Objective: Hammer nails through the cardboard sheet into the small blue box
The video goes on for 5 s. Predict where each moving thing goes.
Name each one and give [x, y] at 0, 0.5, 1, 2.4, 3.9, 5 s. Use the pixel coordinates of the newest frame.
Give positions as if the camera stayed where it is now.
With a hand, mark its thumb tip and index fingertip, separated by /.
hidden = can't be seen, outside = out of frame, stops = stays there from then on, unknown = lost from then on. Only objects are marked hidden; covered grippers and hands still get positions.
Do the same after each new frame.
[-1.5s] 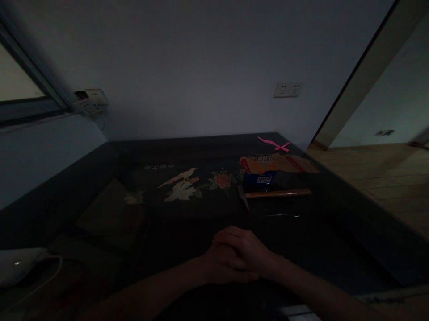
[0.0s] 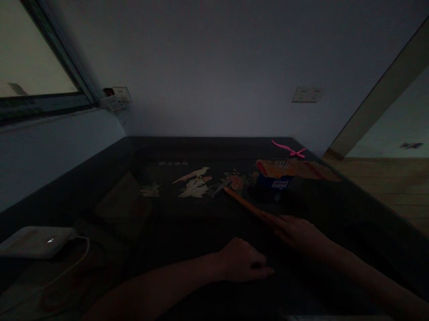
wooden-handled hammer: [249, 207] [212, 182] [203, 175] stops
brown cardboard sheet with red stripes: [296, 169] [296, 169] [296, 169] [298, 168] [262, 184] [257, 184]
small blue box: [273, 185] [273, 185] [273, 185] [273, 183] hidden [238, 210]
small metal nails: hidden hidden hidden hidden [238, 179] [161, 205]
left hand: [271, 276]/[256, 272] [271, 277]/[256, 273] [269, 278]/[256, 272] [268, 273]/[254, 272] [237, 181]/[237, 181] [160, 203]/[160, 202]
right hand: [277, 230]/[263, 213] [219, 199]/[216, 188] [207, 191]/[208, 185] [289, 170]/[291, 164] [249, 196]/[250, 180] [250, 195]/[250, 180]

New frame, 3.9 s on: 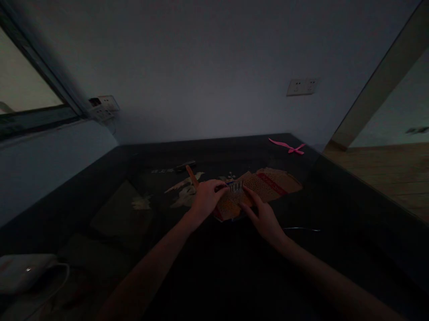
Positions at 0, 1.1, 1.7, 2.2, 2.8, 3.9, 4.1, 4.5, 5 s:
small metal nails: [229, 186] [150, 219] hidden hidden hidden hidden hidden hidden hidden
small metal nails: hidden hidden hidden hidden [231, 187] [157, 200] [147, 207] [148, 208] hidden
left hand: [228, 189]/[228, 189] [149, 217]/[149, 216] [141, 217]/[140, 215] [139, 208]/[140, 207] [232, 191]/[232, 187] [158, 201]/[157, 202] [148, 209]/[147, 208] stops

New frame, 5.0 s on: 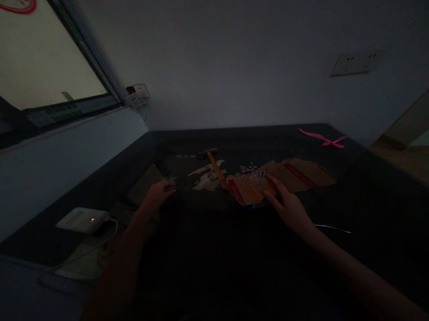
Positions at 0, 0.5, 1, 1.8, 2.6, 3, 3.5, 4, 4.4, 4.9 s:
brown cardboard sheet with red stripes: [276, 179] [276, 181] [276, 181] [274, 185] [273, 185] [270, 185] stops
small metal nails: hidden hidden hidden hidden [253, 179] [198, 171] [174, 192] [169, 193] hidden hidden
left hand: [174, 190]/[175, 188] [174, 190]/[175, 186] [178, 192]/[178, 190] [252, 185]/[251, 181] [256, 174]/[255, 176] [199, 169]/[197, 170] [171, 193]/[171, 192] [168, 194]/[167, 194] [164, 196]/[164, 195] [164, 194]/[164, 193]
right hand: [266, 192]/[267, 176] [266, 193]/[267, 176] [265, 192]/[268, 176] [257, 202]/[259, 184] stops

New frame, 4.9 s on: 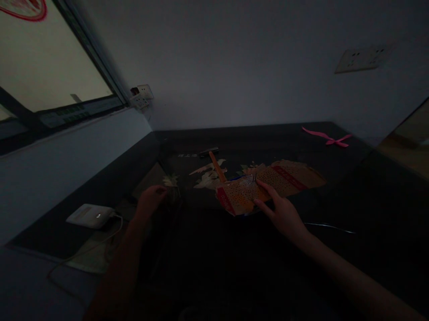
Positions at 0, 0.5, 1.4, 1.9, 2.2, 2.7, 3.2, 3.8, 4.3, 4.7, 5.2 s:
brown cardboard sheet with red stripes: [267, 183] [271, 182] [267, 183] [268, 183] [267, 183] [267, 183] [267, 183] [263, 187] [259, 189] [263, 191] [265, 192]
small blue box: [253, 211] [253, 211] [253, 211] [253, 211] [253, 211] [253, 211] [253, 211] [253, 211] [253, 211] [263, 214] [264, 215]
small metal nails: [254, 178] [254, 178] [224, 154] [165, 192] [169, 192] [169, 192] hidden hidden hidden hidden hidden
left hand: [166, 192]/[166, 191] [249, 182]/[250, 174] [225, 153]/[223, 149] [162, 190]/[159, 191] [166, 191]/[163, 193] [166, 192]/[162, 193] [164, 188]/[161, 189] [255, 218]/[250, 175] [248, 213]/[262, 175] [247, 215]/[268, 176] [255, 214]/[275, 175]
right hand: [256, 199]/[257, 181] [256, 200]/[258, 182] [255, 200]/[258, 183] [257, 199]/[258, 182] [257, 199]/[257, 182] [257, 199]/[258, 182] [256, 200]/[257, 182] [255, 203]/[253, 186] [265, 216]/[260, 190] [280, 224]/[271, 219] [270, 230]/[260, 209]

